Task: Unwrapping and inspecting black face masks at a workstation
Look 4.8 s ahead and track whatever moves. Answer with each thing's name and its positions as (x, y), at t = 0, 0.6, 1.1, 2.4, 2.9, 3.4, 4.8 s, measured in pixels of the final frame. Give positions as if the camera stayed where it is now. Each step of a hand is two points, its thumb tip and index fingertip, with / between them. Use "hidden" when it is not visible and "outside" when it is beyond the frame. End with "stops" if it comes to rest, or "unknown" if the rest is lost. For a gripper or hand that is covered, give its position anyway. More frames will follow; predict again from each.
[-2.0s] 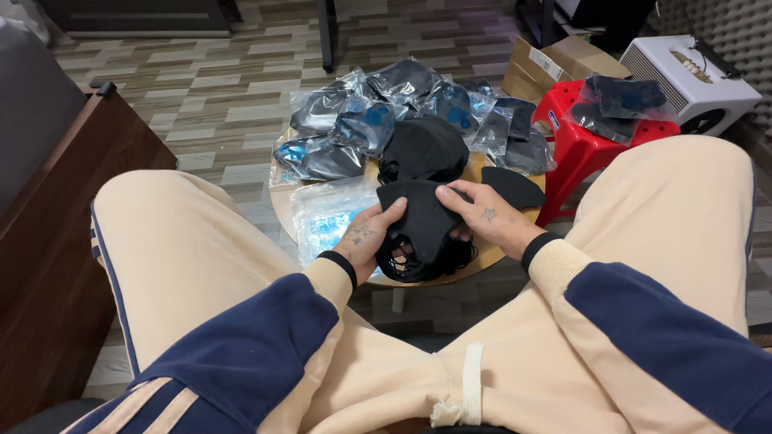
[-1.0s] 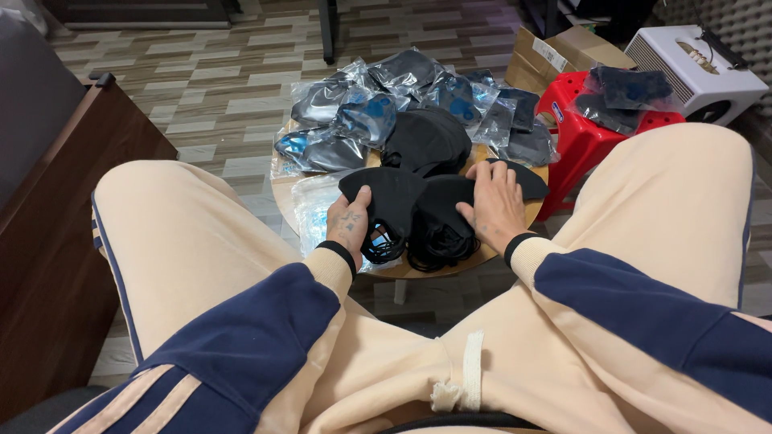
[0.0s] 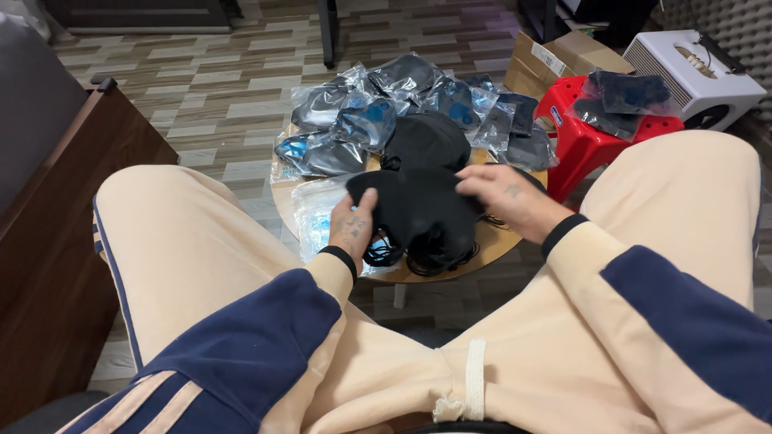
stack of black face masks: (388, 203) (423, 211) (424, 208) (450, 179) (449, 180) (450, 181) (462, 121)
clear plastic bag: hidden hidden hidden (347, 222) (347, 222) (349, 228) (383, 201)
left hand: (378, 184)/(369, 190) (402, 170)/(409, 193) (382, 159)/(398, 159) (371, 204)/(357, 198) (405, 232)/(386, 219) (343, 226)/(304, 221) (384, 182)/(378, 178)
right hand: (456, 187)/(450, 181) (446, 200)/(454, 192) (445, 182)/(438, 197) (461, 162)/(463, 167) (460, 164)/(463, 170) (464, 163)/(466, 171) (476, 112)/(466, 106)

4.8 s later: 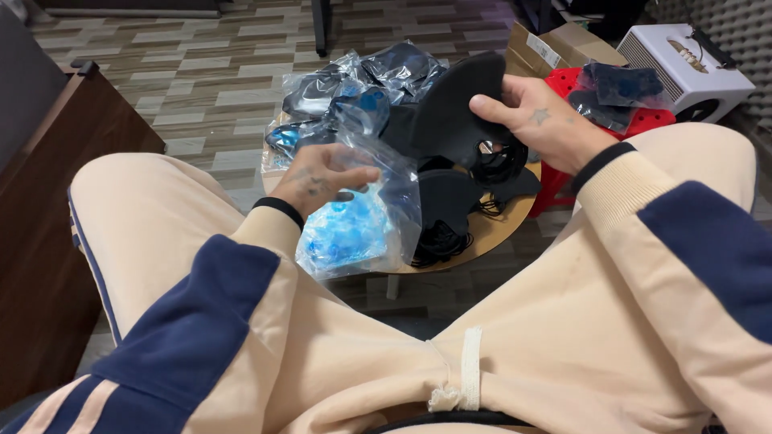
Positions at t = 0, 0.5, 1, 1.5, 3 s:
stack of black face masks: (458, 111) (436, 154) (424, 177) (415, 184) (392, 141)
clear plastic bag: (378, 193) (406, 206) (406, 192) (412, 192) (387, 139)
left hand: (378, 173)/(372, 169) (409, 200)/(397, 179) (406, 193)/(399, 184) (416, 183)/(413, 151) (372, 138)/(367, 136)
right hand: (472, 102)/(462, 96) (436, 154)/(424, 143) (440, 185)/(426, 175) (436, 176)/(422, 167) (485, 141)/(487, 150)

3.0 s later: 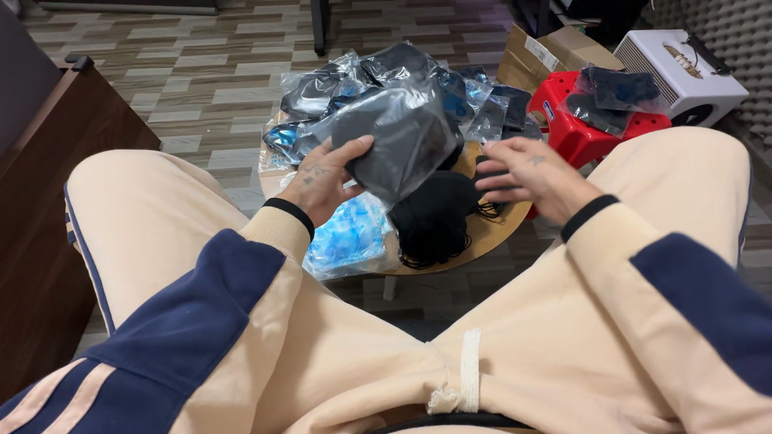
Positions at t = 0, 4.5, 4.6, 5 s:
left hand: (374, 138)/(367, 135) (367, 225)/(349, 217) (366, 229)/(350, 221) (368, 209)/(358, 201)

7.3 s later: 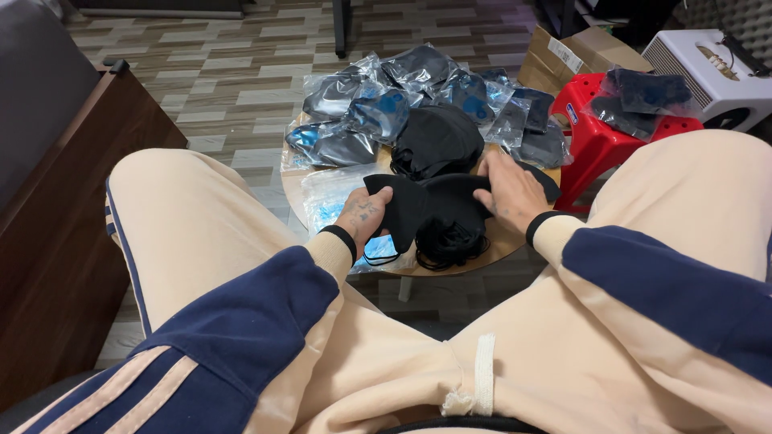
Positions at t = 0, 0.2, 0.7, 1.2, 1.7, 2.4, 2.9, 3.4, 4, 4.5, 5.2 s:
stack of black face masks: (403, 205) (402, 205) (421, 207) (427, 209) (430, 196) (423, 205) (408, 206) (408, 207) (398, 200) (426, 210) (431, 199)
left hand: (399, 184)/(385, 192) (397, 182)/(384, 189) (417, 174)/(412, 188) (410, 166)/(413, 189) (388, 147)/(405, 146) (410, 178)/(412, 189) (396, 183)/(393, 195) (395, 186)/(391, 197) (384, 179)/(381, 191) (426, 183)/(428, 199) (394, 151)/(412, 152)
right hand: (477, 195)/(486, 173) (484, 176)/(483, 169) (448, 192)/(446, 183) (447, 189)/(450, 179) (453, 173)/(445, 179) (450, 175)/(445, 182) (470, 208)/(478, 175) (477, 193)/(484, 178) (478, 177)/(474, 176) (447, 196)/(453, 190) (451, 180)/(444, 183)

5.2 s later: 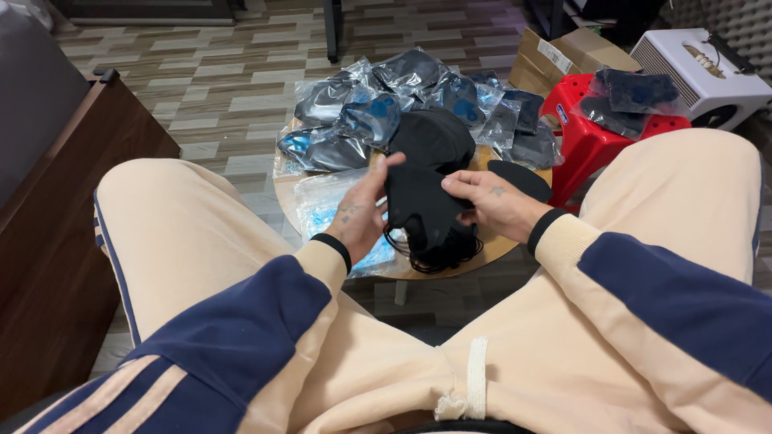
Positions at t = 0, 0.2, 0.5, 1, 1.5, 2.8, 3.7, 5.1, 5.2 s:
stack of black face masks: (423, 204) (423, 204) (425, 209) (401, 209) (400, 210) (419, 212) (427, 204) (404, 211) (402, 211)
left hand: (385, 157)/(403, 157) (385, 157)/(402, 155) (401, 168)/(418, 175) (387, 185)/(383, 193) (388, 186)/(383, 194) (408, 182)/(417, 198) (390, 158)/(406, 157) (390, 187)/(387, 196) (388, 187)/(384, 196)
right hand: (443, 184)/(437, 188) (442, 183)/(433, 189) (439, 185)/(430, 193) (457, 203)/(461, 184) (463, 208)/(475, 179) (444, 199)/(449, 194) (441, 183)/(434, 193) (469, 201)/(477, 178) (471, 195)/(475, 181)

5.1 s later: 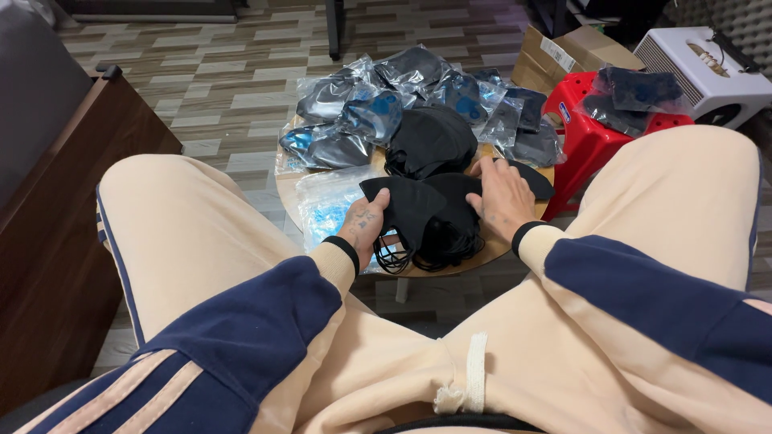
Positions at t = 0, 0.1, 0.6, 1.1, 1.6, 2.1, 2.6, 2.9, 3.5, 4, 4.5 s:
stack of black face masks: (404, 209) (403, 209) (396, 204) (422, 210) (425, 206) (426, 202) (404, 206) (402, 203) (404, 206) (387, 200) (417, 207)
left hand: (390, 184)/(387, 193) (389, 184)/(384, 194) (382, 181)/(383, 191) (410, 170)/(420, 190) (397, 164)/(409, 175) (386, 154)/(407, 156) (391, 185)/(390, 194) (392, 184)/(383, 189) (392, 188)/(388, 191) (376, 184)/(369, 188) (415, 182)/(417, 190)
right hand: (470, 199)/(478, 176) (472, 193)/(476, 179) (465, 176)/(462, 177) (449, 195)/(454, 189) (444, 183)/(440, 190) (444, 177)/(439, 185) (451, 185)/(450, 183) (460, 204)/(467, 181) (469, 200)/(479, 179) (484, 167)/(483, 167) (448, 190)/(455, 186)

